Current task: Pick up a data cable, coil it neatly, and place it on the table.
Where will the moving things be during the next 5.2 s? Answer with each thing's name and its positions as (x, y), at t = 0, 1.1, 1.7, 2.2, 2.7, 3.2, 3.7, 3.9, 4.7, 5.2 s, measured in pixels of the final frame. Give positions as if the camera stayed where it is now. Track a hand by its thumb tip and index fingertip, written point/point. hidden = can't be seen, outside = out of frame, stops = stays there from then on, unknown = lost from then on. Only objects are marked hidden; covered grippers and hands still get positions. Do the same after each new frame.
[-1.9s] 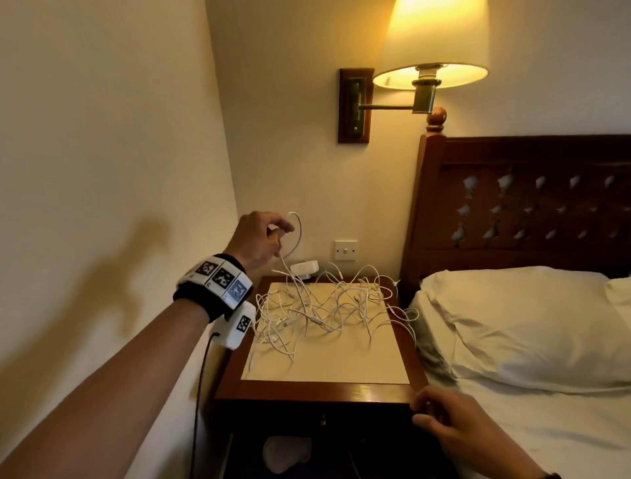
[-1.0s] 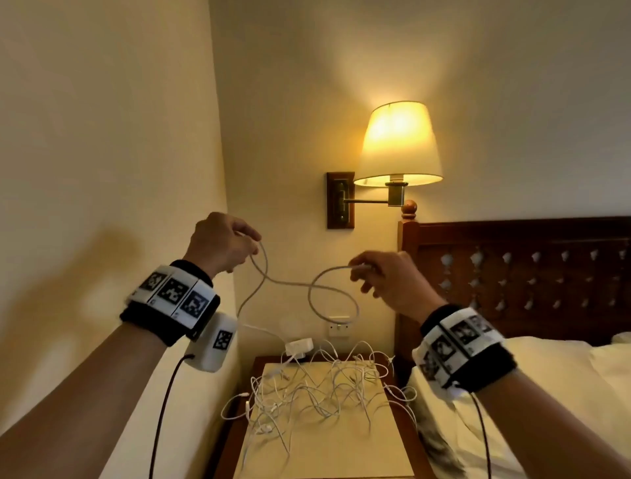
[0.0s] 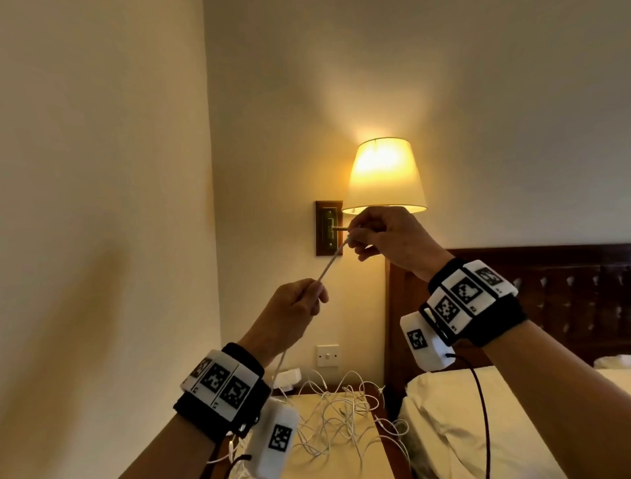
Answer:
white data cable: (323, 277) (299, 281) (359, 356) (325, 273) (341, 273) (347, 307) (334, 311) (333, 315) (351, 315) (337, 310)
left hand: (318, 280)/(326, 302) (279, 282)/(278, 302) (350, 375)/(332, 406) (318, 248)/(314, 276) (302, 311)/(304, 333) (354, 299)/(350, 323) (326, 277)/(324, 294) (319, 285)/(316, 307) (347, 298)/(345, 314) (329, 281)/(338, 294)
right hand: (351, 235)/(348, 233) (355, 277)/(339, 290) (364, 261)/(351, 270) (341, 278)/(324, 295) (374, 247)/(363, 248) (345, 278)/(332, 294) (338, 284)/(327, 302) (341, 285)/(331, 296) (347, 283)/(334, 299) (345, 279)/(335, 297)

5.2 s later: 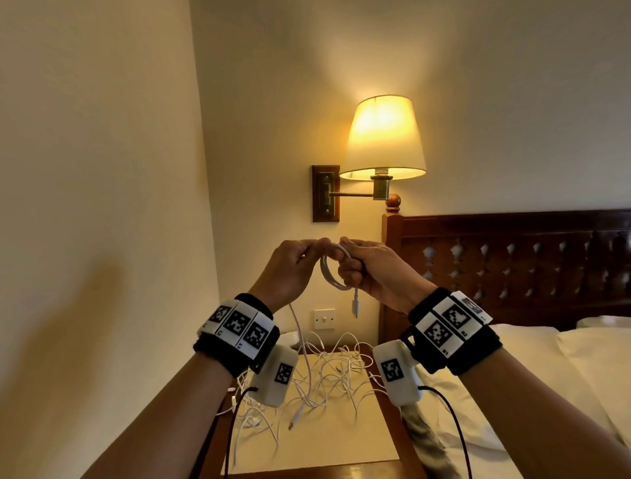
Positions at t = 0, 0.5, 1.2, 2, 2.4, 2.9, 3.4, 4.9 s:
white data cable: (335, 268) (332, 263) (327, 269) (327, 266) (322, 266) (359, 244) (345, 266) (329, 276)
left hand: (328, 239)/(337, 253) (319, 230)/(328, 256) (317, 241)/(327, 262) (310, 239)/(324, 261) (305, 236)/(318, 256) (278, 282)/(282, 294) (339, 257)/(339, 267) (322, 279)/(325, 278)
right hand: (343, 238)/(333, 255) (340, 230)/(326, 248) (346, 248)/(343, 251) (334, 255)/(334, 245) (340, 258)/(324, 265) (389, 229)/(374, 234) (353, 249)/(341, 266) (349, 258)/(336, 272)

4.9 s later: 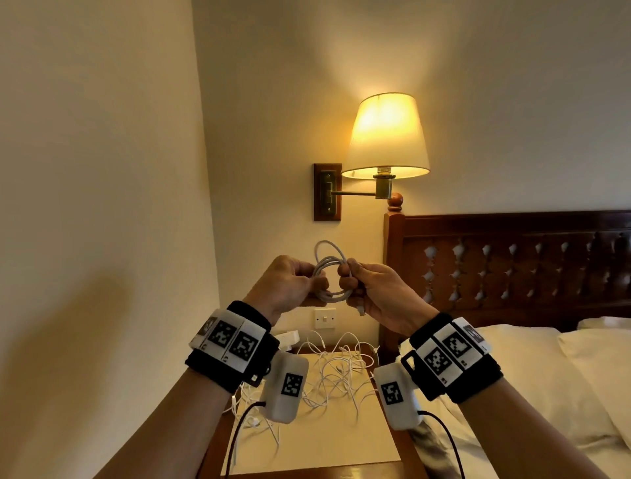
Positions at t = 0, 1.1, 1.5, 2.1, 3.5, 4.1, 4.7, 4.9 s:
white data cable: (332, 276) (330, 285) (320, 271) (328, 263) (339, 276) (346, 303) hidden hidden
left hand: (326, 278)/(328, 277) (328, 250)/(332, 275) (299, 245)/(312, 266) (303, 249)/(330, 248) (316, 260)/(338, 266) (342, 309)/(340, 310) unknown
right hand: (353, 257)/(340, 271) (336, 255)/(331, 275) (344, 279)/(328, 256) (357, 284)/(351, 279) (357, 253)/(359, 250) (363, 302)/(370, 299) unknown

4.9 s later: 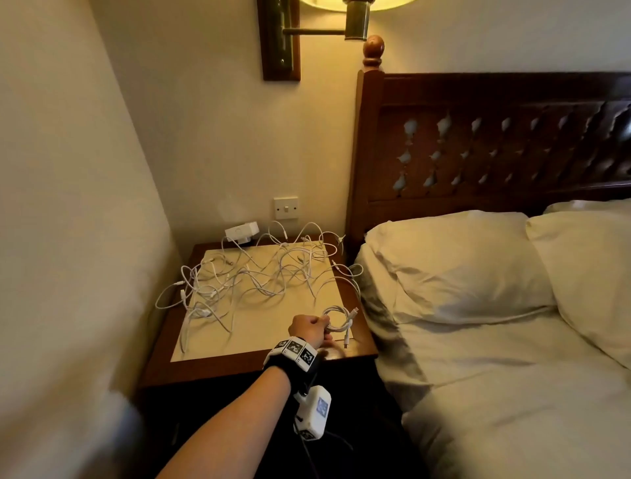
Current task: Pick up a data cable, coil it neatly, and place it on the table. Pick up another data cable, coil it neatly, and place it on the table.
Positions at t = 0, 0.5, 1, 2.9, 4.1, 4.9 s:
white data cable: (271, 278) (271, 278) hidden hidden (247, 241) (234, 203)

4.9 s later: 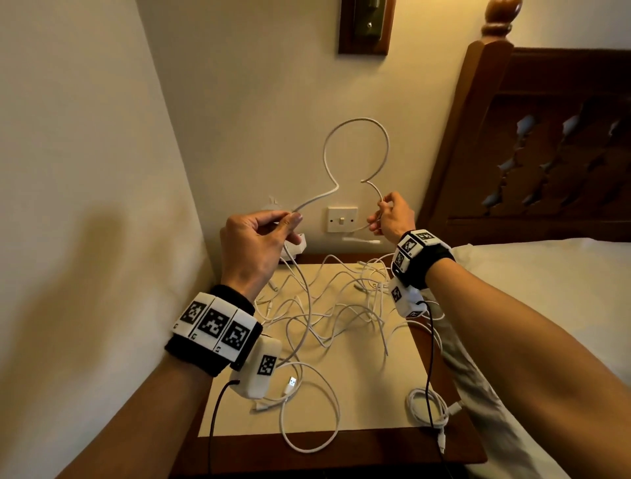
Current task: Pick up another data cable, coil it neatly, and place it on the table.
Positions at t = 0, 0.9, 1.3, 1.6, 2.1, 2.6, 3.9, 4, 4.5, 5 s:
white data cable: (294, 222) hidden (273, 208) outside (272, 292) outside (358, 446) (417, 447) (258, 331) (301, 363)
right hand: (382, 205)/(378, 206) outside (612, 21)/(564, 67) (618, 7)/(559, 58) (508, 154)/(490, 198) outside outside (517, 449)/outside (435, 410)/(453, 463) (354, 343)/(363, 422)

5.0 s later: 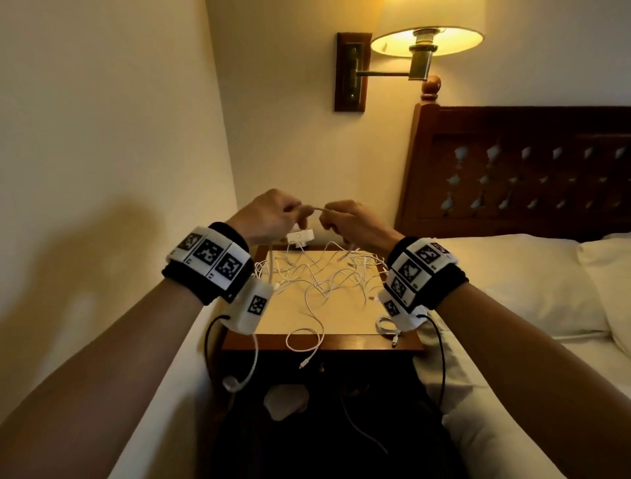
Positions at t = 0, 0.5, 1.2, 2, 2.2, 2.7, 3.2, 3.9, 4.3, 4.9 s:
white data cable: (306, 208) (304, 200) (314, 138) (385, 186) (389, 117) (370, 136) (395, 116) (382, 122) (370, 139) (389, 130)
left hand: (313, 201)/(308, 225) (305, 185)/(306, 169) (300, 131)/(303, 144) (390, 180)/(377, 207) (388, 87)/(377, 122) (362, 85)/(359, 110) (328, 196)/(325, 218) (374, 84)/(367, 107) (368, 91)/(347, 132) (402, 169)/(382, 195)
right hand: (323, 212)/(324, 230) (336, 205)/(336, 227) (370, 149)/(365, 168) (397, 103)/(376, 120) (394, 97)/(368, 119) (383, 105)/(368, 121) (430, 74)/(421, 75) (383, 92)/(362, 123) (389, 102)/(385, 108) (394, 87)/(377, 113)

